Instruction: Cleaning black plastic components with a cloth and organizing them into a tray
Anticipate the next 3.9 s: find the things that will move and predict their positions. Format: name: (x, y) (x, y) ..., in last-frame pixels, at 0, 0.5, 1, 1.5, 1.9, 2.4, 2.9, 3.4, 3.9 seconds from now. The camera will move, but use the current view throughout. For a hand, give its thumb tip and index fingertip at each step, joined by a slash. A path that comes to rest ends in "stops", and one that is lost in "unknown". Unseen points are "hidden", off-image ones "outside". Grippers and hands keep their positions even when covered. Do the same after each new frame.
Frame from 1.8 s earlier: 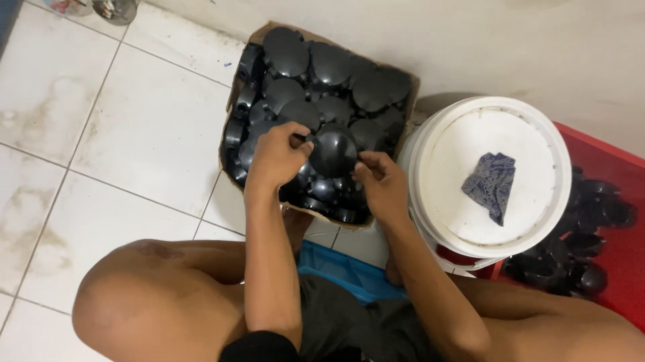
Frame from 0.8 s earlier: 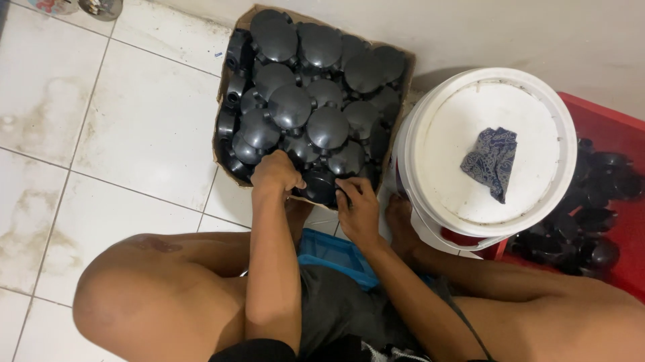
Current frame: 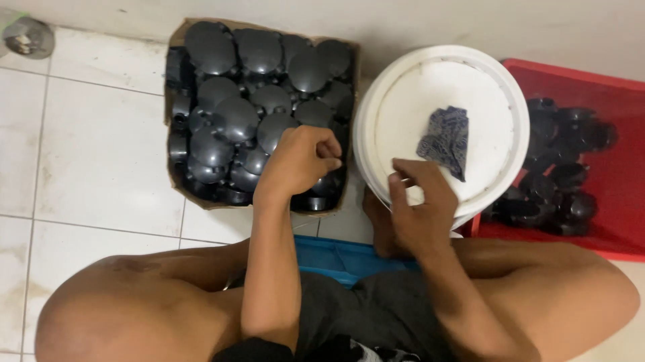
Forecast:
round black plastic component: hidden (521, 207) (521, 207) (521, 207) (528, 198) (568, 153) (429, 107) (418, 98) (424, 106)
blue patterned cloth: (445, 141) (445, 141) (445, 141) (445, 141) (445, 141) (445, 141) (442, 140) (443, 91) (478, 156)
left hand: (335, 164)/(339, 158) (547, 184)/(538, 185) (527, 189)/(503, 186) (510, 193)/(477, 187) (534, 200)/(520, 177) (580, 185)/(568, 126) (437, 139)/(417, 83) (429, 130)/(399, 77) (428, 138)/(411, 82)
right hand: (394, 175)/(395, 164) outside (518, 205)/(517, 201) (492, 207)/(492, 205) (555, 208)/(559, 202) (611, 168)/(610, 166) (448, 158)/(462, 151) (434, 119)/(424, 114) (514, 165)/(497, 145)

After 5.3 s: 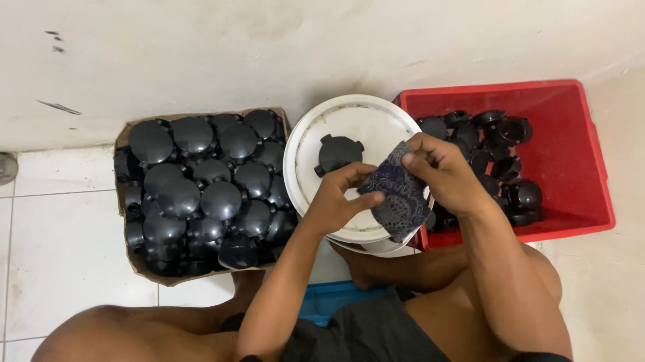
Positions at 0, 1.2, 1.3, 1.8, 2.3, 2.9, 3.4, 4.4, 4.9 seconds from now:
blue patterned cloth: (396, 193) (390, 148) (380, 148) (352, 154) (351, 150) (352, 150) (352, 152) (350, 153) (356, 154)
left hand: (384, 199)/(382, 171) (348, 179)/(319, 131) (347, 178)/(319, 131) (343, 182)/(316, 134) (344, 183)/(319, 136) (332, 180)/(319, 136) (337, 177)/(318, 134) (326, 180)/(315, 135) (341, 184)/(325, 145)
right hand: (403, 158)/(400, 160) (390, 134)/(386, 136) (387, 129)/(381, 135) (348, 170)/(333, 152) (347, 168)/(330, 147) (325, 180)/(326, 147) (333, 175)/(339, 142) (324, 197)/(324, 161) (337, 186)/(345, 148)

